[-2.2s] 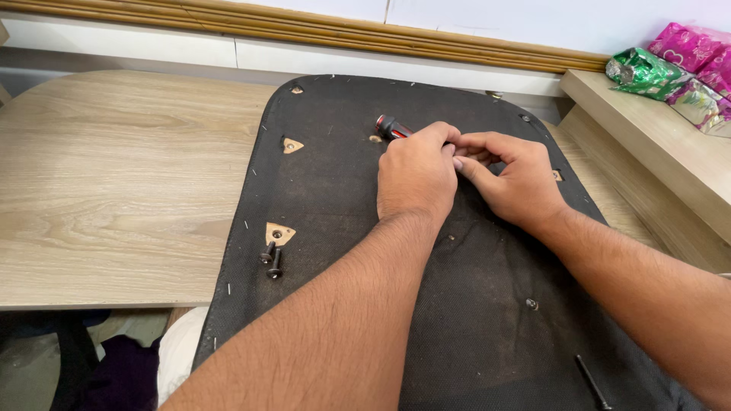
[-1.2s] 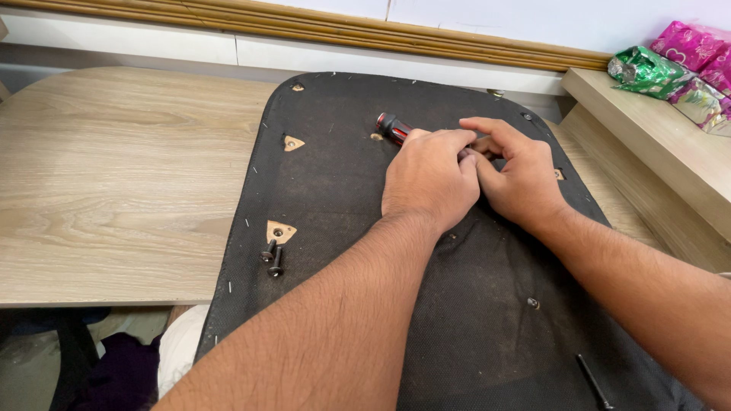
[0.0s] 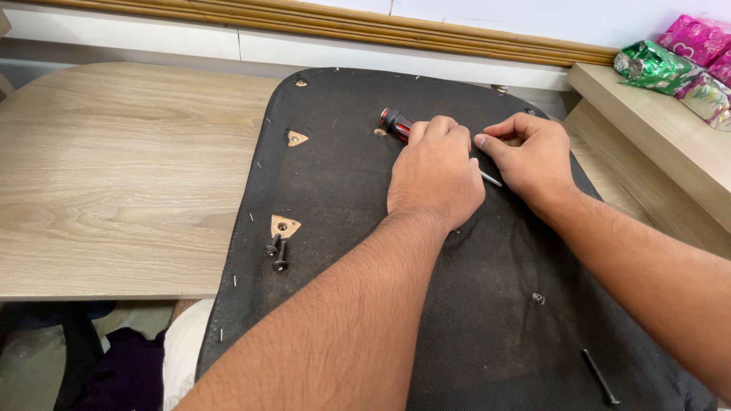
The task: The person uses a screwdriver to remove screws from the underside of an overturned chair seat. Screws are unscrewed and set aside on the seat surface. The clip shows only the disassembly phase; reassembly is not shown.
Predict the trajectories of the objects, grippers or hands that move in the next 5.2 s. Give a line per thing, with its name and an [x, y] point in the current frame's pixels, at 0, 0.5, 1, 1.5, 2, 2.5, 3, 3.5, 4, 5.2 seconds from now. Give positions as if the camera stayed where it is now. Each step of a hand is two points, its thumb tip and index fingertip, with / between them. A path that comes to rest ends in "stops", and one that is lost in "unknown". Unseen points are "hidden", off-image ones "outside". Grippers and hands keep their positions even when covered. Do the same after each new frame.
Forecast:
red and black screwdriver: [403, 129] [403, 129] [403, 129] [403, 129] [397, 121] [417, 115] [611, 89] [581, 91] [556, 73] [547, 70]
left hand: [474, 163]/[460, 142] [473, 164]/[460, 140] [471, 164]/[459, 142] [464, 153]/[462, 140] [444, 152]/[428, 140] [467, 147]/[448, 131] [497, 190]/[481, 144] [509, 196]/[483, 151] stops
right hand: [481, 140]/[488, 139] [482, 142]/[487, 138] [482, 140]/[490, 138] [486, 140]/[496, 141] [481, 144]/[489, 146] [475, 136]/[471, 159] [550, 103]/[552, 95] [524, 114]/[524, 108] [513, 103]/[515, 109] [508, 105]/[504, 97]

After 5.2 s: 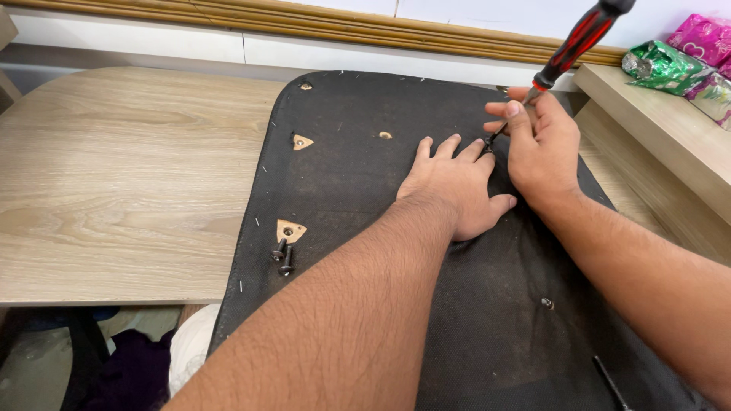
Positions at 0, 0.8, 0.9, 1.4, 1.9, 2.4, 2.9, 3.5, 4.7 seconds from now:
red and black screwdriver: [553, 71] [552, 70] [554, 71] [554, 73] [553, 75] [549, 75] [560, 87] [534, 76] [538, 72]
right hand: [513, 106]/[509, 98] [509, 109]/[512, 113] [515, 105]/[509, 101] [516, 104]/[512, 116] [515, 105]/[506, 98] [514, 105]/[508, 115] [513, 104]/[497, 107] [500, 110]/[491, 104] [506, 111]/[503, 118]

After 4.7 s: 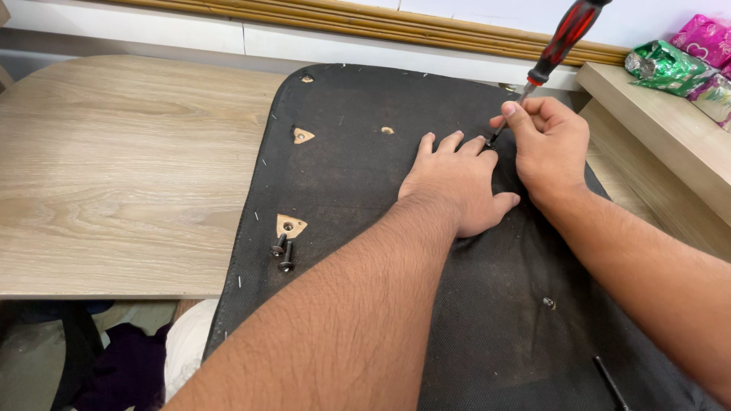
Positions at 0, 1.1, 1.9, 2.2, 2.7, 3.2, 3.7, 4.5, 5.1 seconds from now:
red and black screwdriver: [544, 67] [563, 78] [568, 79] [547, 71] [555, 76] [558, 80] [549, 79] [552, 78] [546, 72]
right hand: [510, 107]/[507, 114] [521, 103]/[509, 95] [526, 105]/[506, 101] [512, 107]/[498, 104] [513, 104]/[511, 113] [520, 105]/[513, 105] [511, 109]/[513, 114] [514, 106]/[512, 110] [516, 103]/[508, 108]

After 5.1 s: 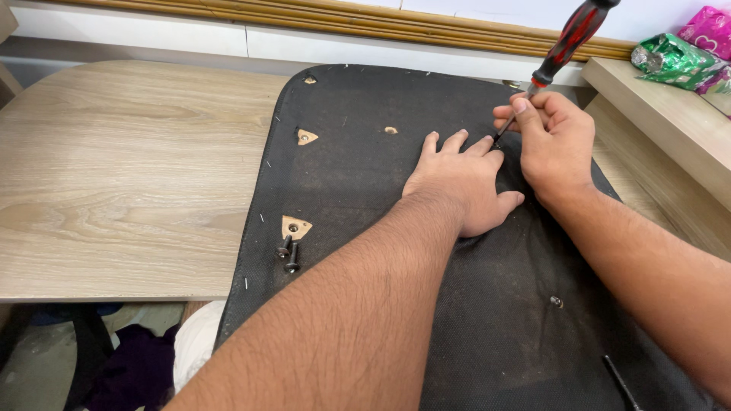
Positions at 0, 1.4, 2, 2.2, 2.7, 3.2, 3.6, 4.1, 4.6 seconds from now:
red and black screwdriver: [548, 69] [553, 74] [545, 71] [555, 71] [559, 78] [587, 83] [571, 83] [518, 92] [525, 92]
left hand: [520, 197]/[494, 157] [520, 197]/[494, 155] [520, 198]/[493, 155] [519, 198]/[493, 154] [519, 198]/[493, 154] [488, 174]/[475, 159] [429, 177]/[424, 166] [410, 189]/[398, 160] [291, 129]/[295, 120]
right hand: [518, 100]/[511, 105] [508, 103]/[519, 112] [505, 106]/[513, 115] [509, 108]/[515, 116] [506, 109]/[518, 117] [536, 102]/[530, 107] [536, 107]/[532, 110] [527, 116]/[515, 123] [530, 113]/[518, 120]

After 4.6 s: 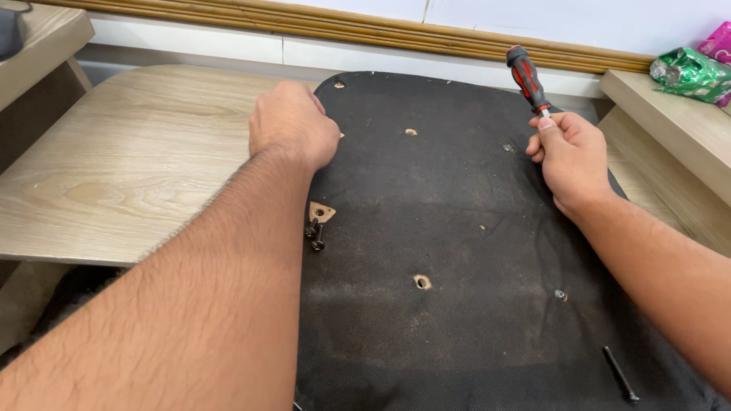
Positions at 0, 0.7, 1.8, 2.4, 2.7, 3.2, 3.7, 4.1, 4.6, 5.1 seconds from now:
red and black screwdriver: [538, 100] [547, 92] [416, 36] [392, 45] [375, 44] [362, 33] [364, 36] [372, 36] [363, 33] [370, 35]
left hand: [318, 128]/[322, 121] [332, 125]/[331, 117] [337, 127]/[331, 116] [338, 130]/[331, 119] [340, 128]/[333, 122] [343, 111]/[339, 126] stops
right hand: [543, 121]/[531, 127] [555, 114]/[543, 120] [375, 60]/[374, 53] [359, 74]/[355, 69] [348, 74]/[351, 73] [335, 72]/[332, 67] [334, 82]/[349, 86] [343, 47]/[337, 53] [346, 54]/[347, 56] [352, 49]/[343, 42]

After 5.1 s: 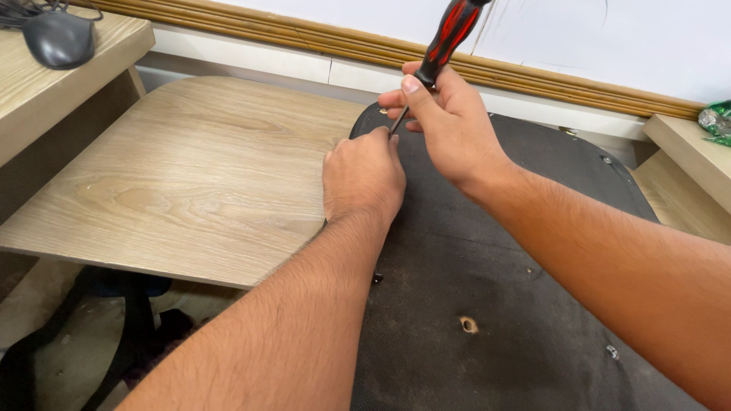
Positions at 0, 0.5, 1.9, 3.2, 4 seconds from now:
left hand: [395, 140]/[385, 154] [395, 145]/[383, 143] [380, 158]/[375, 132] stops
right hand: [413, 80]/[402, 72] [402, 93]/[390, 96] [393, 114]/[383, 115] [395, 124]/[397, 129] [392, 126]/[398, 132]

